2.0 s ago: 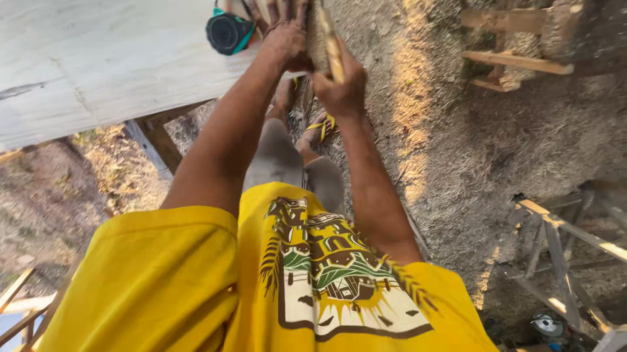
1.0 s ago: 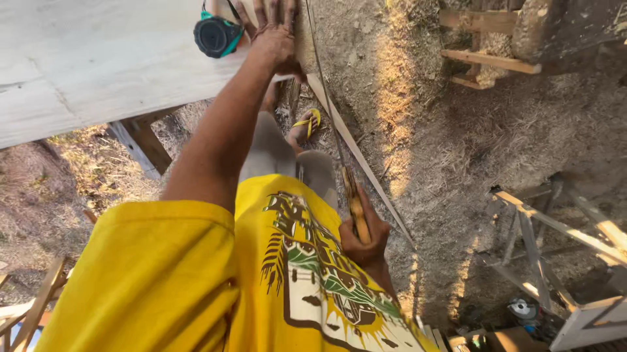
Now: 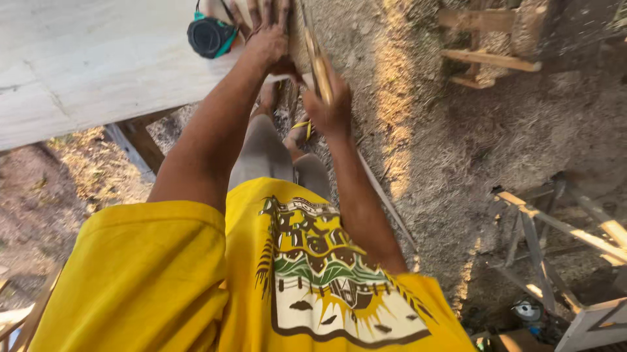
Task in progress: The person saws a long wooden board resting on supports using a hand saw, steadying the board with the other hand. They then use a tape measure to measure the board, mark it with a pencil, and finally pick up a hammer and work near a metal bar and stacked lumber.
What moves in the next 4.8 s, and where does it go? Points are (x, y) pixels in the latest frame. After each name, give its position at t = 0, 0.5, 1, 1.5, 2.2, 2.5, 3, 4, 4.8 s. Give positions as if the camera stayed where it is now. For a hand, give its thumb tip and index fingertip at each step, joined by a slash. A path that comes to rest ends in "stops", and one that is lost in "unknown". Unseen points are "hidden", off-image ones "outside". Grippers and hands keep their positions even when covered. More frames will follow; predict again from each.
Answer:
hand saw with wooden handle: (310, 41) (308, 31) (317, 72) (329, 123) (317, 84) (321, 91) (315, 53) (330, 122) (318, 71)
left hand: (298, 70)/outside (301, 81)/outside (300, 82)/outside (303, 83)/outside (301, 82)/outside (302, 81)/outside (304, 87)/(292, 14) (300, 82)/outside (301, 84)/outside
right hand: (315, 96)/(323, 65) (313, 87)/(324, 56) (321, 131)/(333, 97) (344, 199)/(356, 165) (321, 134)/(332, 102) (334, 161)/(342, 128) (317, 108)/(328, 78) (345, 197)/(353, 163) (328, 134)/(336, 98)

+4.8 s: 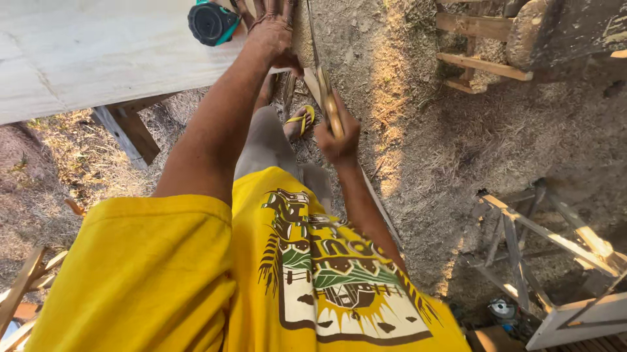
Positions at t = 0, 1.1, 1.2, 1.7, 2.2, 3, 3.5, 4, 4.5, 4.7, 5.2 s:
hand saw with wooden handle: (319, 66) (331, 131) (327, 117) (326, 107) (316, 66) outside (163, 6) (168, 11) stops
teal and black tape measure: (212, 23) (212, 23) (212, 23) (212, 23) (212, 23) (213, 19) (173, 90) (278, 127) (328, 152) (328, 160) (374, 209)
left hand: (301, 78)/outside (299, 77)/outside (300, 78)/outside (301, 76)/outside (302, 77)/outside (232, 35)/(214, 5) (183, 74)/(191, 71) (285, 107)/(290, 101) (338, 134)/(330, 130) (349, 139)/(320, 135) (375, 193)/(358, 175)
right hand: (326, 130)/(336, 95) (346, 209)/(354, 176) (342, 193)/(350, 162) (338, 179)/(346, 148) (318, 105)/(327, 80) (293, 94)/(295, 49) (239, 108)/(214, 75) (292, 126)/(293, 110) (353, 134)/(350, 134) (393, 151)/(392, 151) (430, 263)/(428, 260)

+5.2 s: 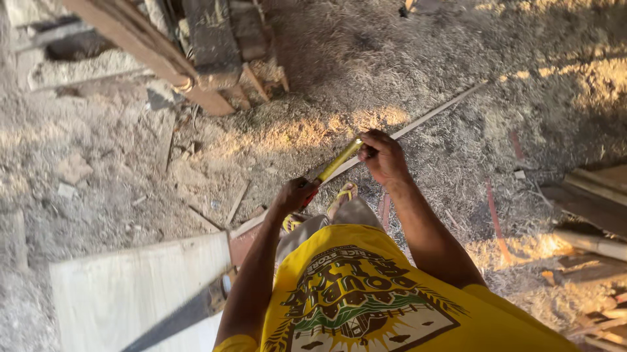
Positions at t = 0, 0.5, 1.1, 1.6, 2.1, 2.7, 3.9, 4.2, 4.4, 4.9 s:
teal and black tape measure: (306, 197) (383, 139) (452, 35) outside outside outside outside (423, 7) (414, 36) (335, 65)
short orange pencil: hidden hidden hidden outside outside outside outside outside (401, 13) (320, 65)
left hand: (317, 182)/(309, 193) (395, 134)/(381, 140) (453, 43)/(439, 53) outside outside outside outside (407, 4)/(416, 8) (397, 43)/(406, 37) (326, 89)/(325, 78)
right hand: (366, 137)/(365, 137) (468, 120)/(468, 114) (539, 1)/(529, 7) outside outside outside outside outside (398, 26)/(398, 29) (326, 76)/(322, 80)

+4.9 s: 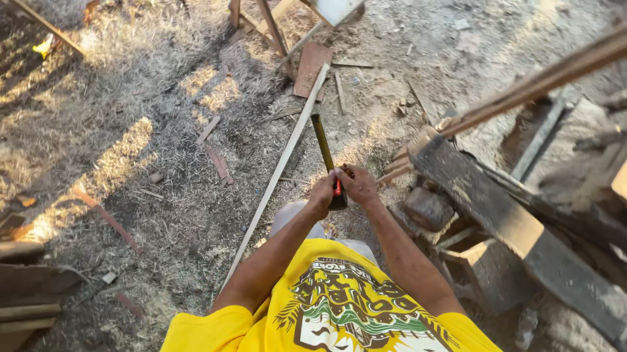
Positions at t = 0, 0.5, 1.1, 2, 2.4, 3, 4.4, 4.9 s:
teal and black tape measure: (338, 195) (344, 108) (381, 32) (362, 8) outside outside outside outside
short orange pencil: (348, 171) (349, 82) (383, 3) outside outside outside outside outside
left hand: (331, 169)/(339, 181) (334, 85)/(342, 98) (361, 29)/(373, 26) (347, 14)/(352, 6) outside outside stops
right hand: (338, 171)/(339, 173) (340, 86)/(344, 86) (376, 12)/(376, 17) outside outside outside outside outside

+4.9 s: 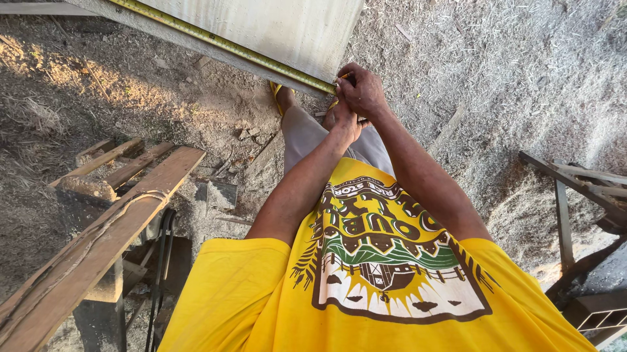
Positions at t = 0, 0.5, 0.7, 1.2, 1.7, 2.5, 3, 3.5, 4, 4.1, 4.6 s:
right hand: (340, 81)/(341, 75) (339, 82)/(340, 75) (340, 82)/(339, 76) (339, 81)/(340, 75) (338, 81)/(341, 75) (336, 83)/(337, 77) (334, 85)/(337, 79) (334, 88)/(337, 82) (332, 90)/(333, 84) stops

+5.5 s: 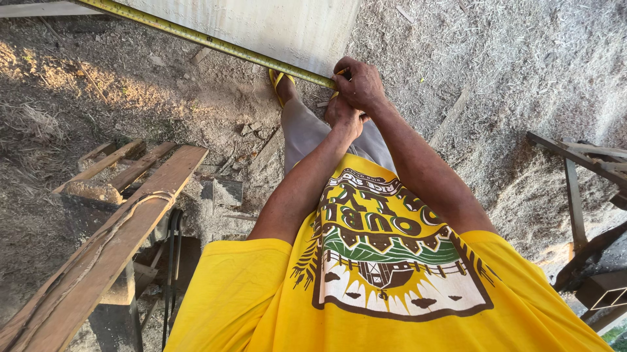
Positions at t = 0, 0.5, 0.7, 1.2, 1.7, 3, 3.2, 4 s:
teal and black tape measure: (360, 112) (359, 112) (359, 113) (358, 113) (357, 114) (517, 41) (556, 5) outside
short orange pencil: (342, 72) (342, 72) (342, 73) (343, 73) (343, 74) outside outside outside
left hand: (355, 81)/(355, 78) (356, 81)/(355, 77) (352, 81)/(356, 78) (349, 81)/(356, 80) (347, 81)/(351, 80) (521, 1)/(520, 20) outside outside
right hand: (335, 79)/(337, 73) (335, 79)/(337, 73) (335, 79)/(336, 73) (336, 79)/(337, 73) (336, 79)/(337, 73) outside outside outside

